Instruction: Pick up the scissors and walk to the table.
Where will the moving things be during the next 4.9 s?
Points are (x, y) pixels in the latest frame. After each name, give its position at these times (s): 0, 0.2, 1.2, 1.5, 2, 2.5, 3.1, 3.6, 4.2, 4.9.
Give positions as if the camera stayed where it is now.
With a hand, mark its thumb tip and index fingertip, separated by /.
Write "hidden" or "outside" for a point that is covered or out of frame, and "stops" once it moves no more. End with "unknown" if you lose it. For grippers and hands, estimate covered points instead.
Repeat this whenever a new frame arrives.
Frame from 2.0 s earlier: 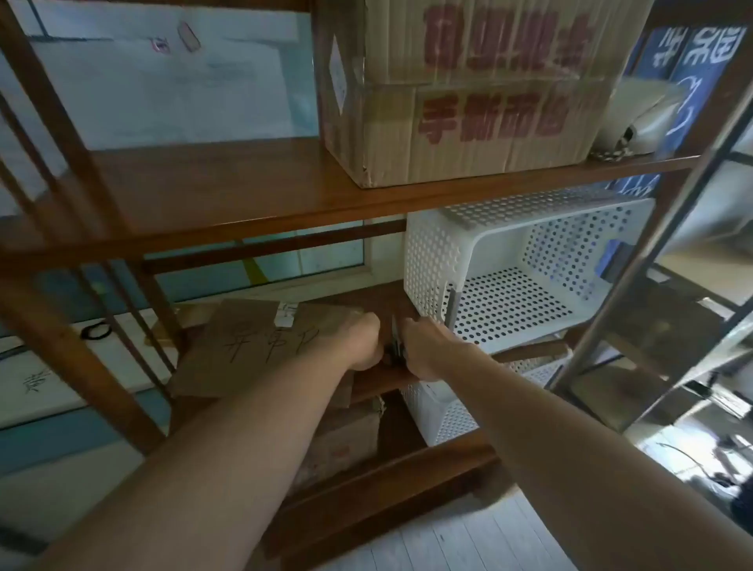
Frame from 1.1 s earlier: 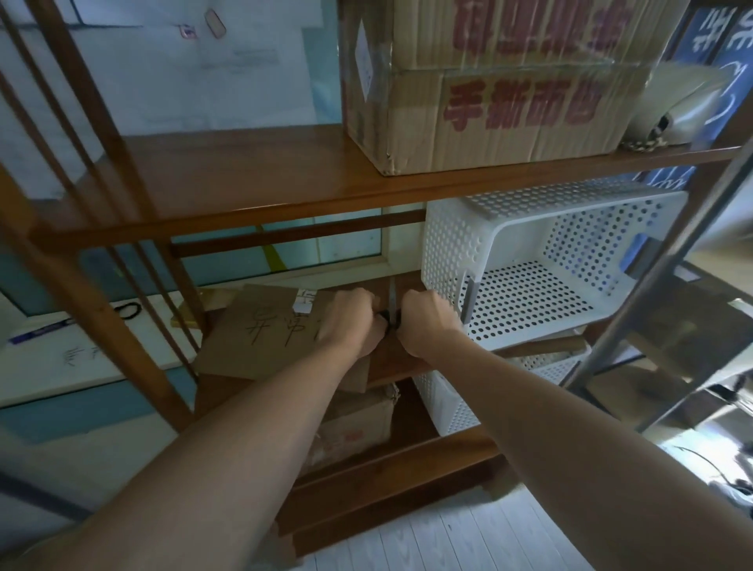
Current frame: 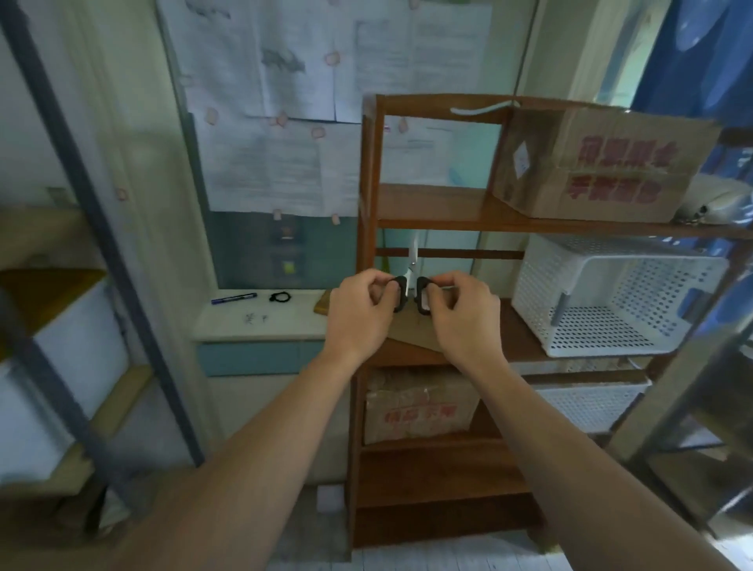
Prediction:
black-handled scissors: (413, 280) (385, 271) outside outside outside outside outside outside outside outside
left hand: (394, 279)/(399, 285) (365, 274)/(371, 279) outside outside outside outside outside outside outside outside
right hand: (433, 281)/(429, 283) (408, 275)/(403, 276) outside outside outside outside outside outside outside outside

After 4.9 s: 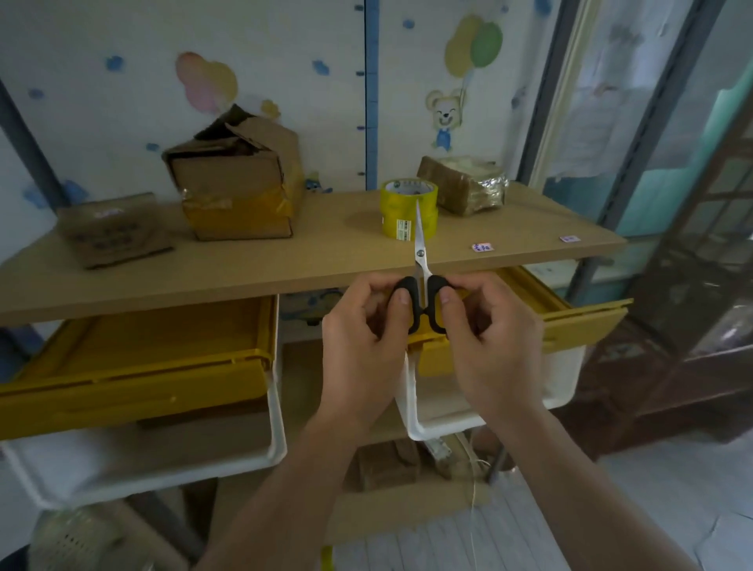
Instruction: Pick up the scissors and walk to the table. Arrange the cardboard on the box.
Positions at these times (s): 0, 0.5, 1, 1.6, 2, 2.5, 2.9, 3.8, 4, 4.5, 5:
black-handled scissors: (422, 276) (347, 294) (339, 317) (350, 437) (329, 471) (310, 508) (310, 496) (320, 490) stops
left hand: (400, 292)/(410, 285) (328, 310)/(334, 302) (326, 335)/(329, 330) (340, 448)/(342, 450) (320, 483)/(323, 480) (306, 519)/(308, 516) (305, 500)/(305, 503) (311, 491)/(311, 491) (314, 491)/(311, 491) (341, 463)/(341, 464) (371, 445)/(358, 446)
right hand: (445, 289)/(442, 286) (369, 308)/(368, 302) (356, 333)/(354, 328) (360, 450)/(358, 446) (340, 479)/(338, 474) (321, 513)/(321, 510) (319, 497)/(319, 497) (327, 488)/(329, 489) (327, 488)/(329, 487) (354, 469)/(357, 463) (388, 454)/(408, 438)

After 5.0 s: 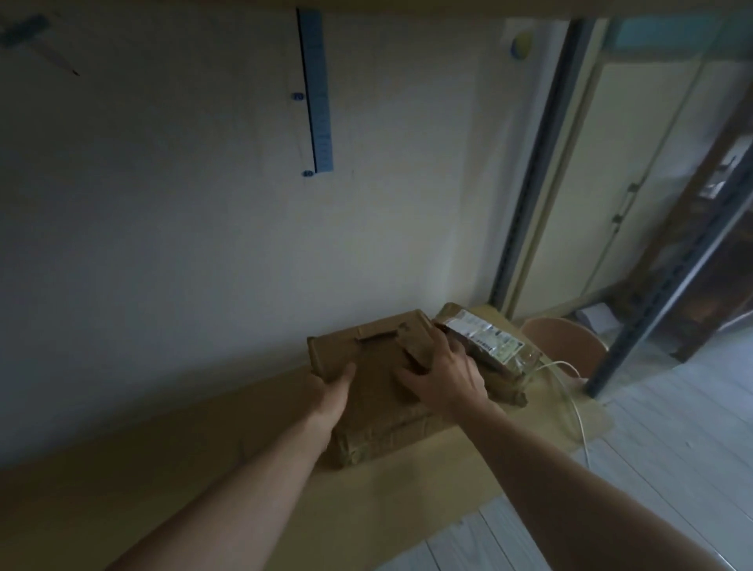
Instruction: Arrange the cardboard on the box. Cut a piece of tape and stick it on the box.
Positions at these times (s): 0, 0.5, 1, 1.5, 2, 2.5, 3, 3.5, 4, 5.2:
torn brown cardboard box: (382, 383) (282, 391) outside outside outside outside outside outside outside outside
left hand: (350, 359)/(322, 372) (234, 373)/(226, 370) outside outside (63, 533)/(15, 536) outside outside outside (13, 551)/outside outside
right hand: (396, 367)/(432, 329) (303, 377)/(356, 330) outside/(80, 465) outside/(105, 519) (88, 543)/(121, 525) (119, 513)/(136, 531) (123, 510)/(110, 491) (78, 519)/(106, 506) (91, 551)/(141, 494) outside

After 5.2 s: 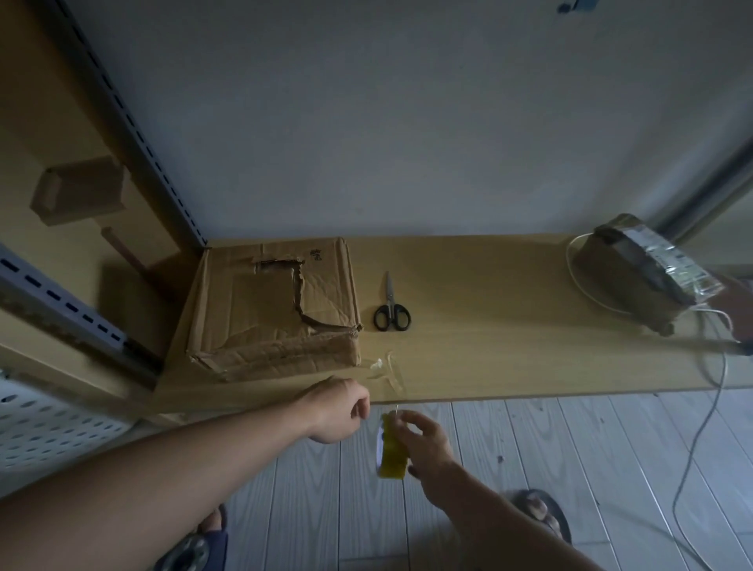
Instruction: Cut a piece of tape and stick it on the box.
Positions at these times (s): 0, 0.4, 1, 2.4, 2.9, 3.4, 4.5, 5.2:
black-handled scissors: (391, 306) (391, 306) (391, 306) (391, 306) (391, 306) hidden (393, 323) (475, 173)
yellow tape roll: (392, 445) (412, 482) (461, 431) (415, 339) (425, 326) (408, 301) (397, 246) (416, 276)
left hand: (359, 415)/(368, 416) (373, 419)/(379, 428) (382, 392)/(405, 387) (389, 185)/(381, 175) (413, 191)/(406, 173) (413, 164)/(406, 165) (405, 158)/(395, 159) (423, 192)/(421, 192)
right hand: (395, 426)/(391, 420) (403, 430)/(398, 438) (419, 377)/(418, 386) (397, 282)/(394, 283) (395, 308)/(407, 284) (389, 327)/(409, 270) (414, 315)/(406, 311) (444, 210)/(450, 196)

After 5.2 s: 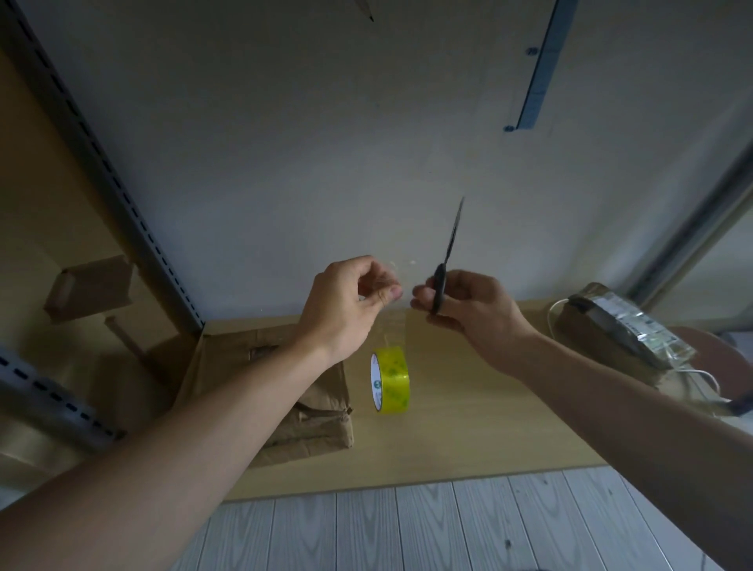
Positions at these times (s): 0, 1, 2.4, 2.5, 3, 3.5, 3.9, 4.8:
black-handled scissors: (445, 266) (427, 240) (491, 346) (484, 341) (459, 354) (461, 372) (455, 392) (497, 384)
yellow tape roll: (389, 379) (399, 367) (420, 351) (415, 355) (420, 373) (422, 389) (424, 405) (435, 403)
left hand: (399, 288)/(396, 289) (424, 298)/(410, 285) (416, 318)/(435, 269) (417, 321)/(436, 270) (433, 328)/(439, 291) (425, 351)/(436, 316) (424, 397)/(444, 340) (441, 400)/(440, 321)
right hand: (419, 301)/(424, 288) (413, 289)/(424, 260) (496, 366)/(499, 335) (487, 360)/(491, 333) (470, 374)/(481, 351) (466, 383)/(494, 372) (461, 401)/(484, 391) (499, 395)/(516, 382)

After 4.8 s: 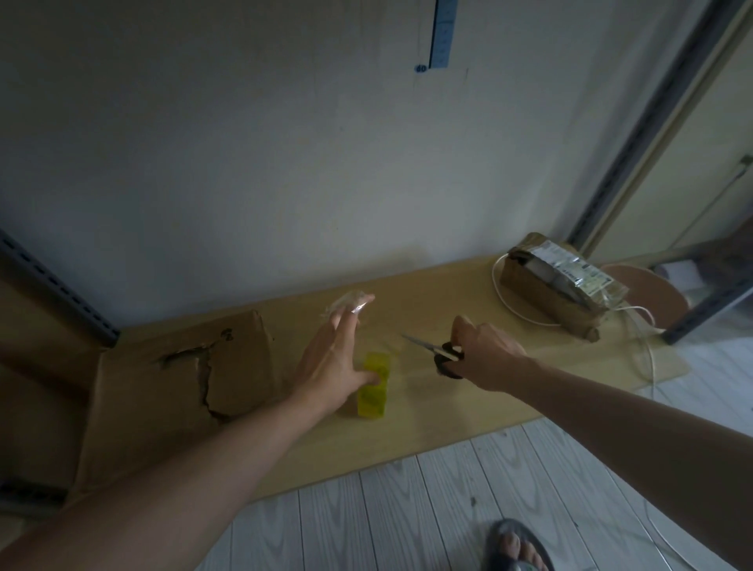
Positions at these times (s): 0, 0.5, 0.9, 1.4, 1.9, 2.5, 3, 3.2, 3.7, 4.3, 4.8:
black-handled scissors: (440, 353) (437, 364) (434, 373) (432, 383) (432, 383) (432, 383) (432, 383) (432, 383) (432, 383) (432, 383) hidden
yellow tape roll: (373, 385) (372, 382) (406, 339) (440, 330) (420, 347) stops
strip of clear tape: (348, 305) (348, 304) (336, 289) (355, 301) (301, 270) (178, 277) (202, 268) (238, 283) (238, 374) (201, 324) (179, 359)
left hand: (380, 381)/(370, 296) (379, 375)/(368, 295) (367, 330)/(342, 265) (348, 328)/(356, 278) (297, 309)/(305, 245) (139, 308)/(130, 227) (200, 366)/(145, 273) (194, 406)/(207, 376) (181, 289)/(211, 278) (168, 358)/(174, 362) (142, 404)/(143, 404)
right hand: (443, 364)/(460, 348) (399, 393)/(391, 377) (407, 358)/(412, 360) (459, 346)/(444, 341) (326, 268)/(318, 286) (239, 276)/(234, 287) (276, 238)/(272, 249) (288, 244)/(293, 249) (258, 292)/(259, 283) (235, 307)/(235, 278) (212, 340)/(230, 316)

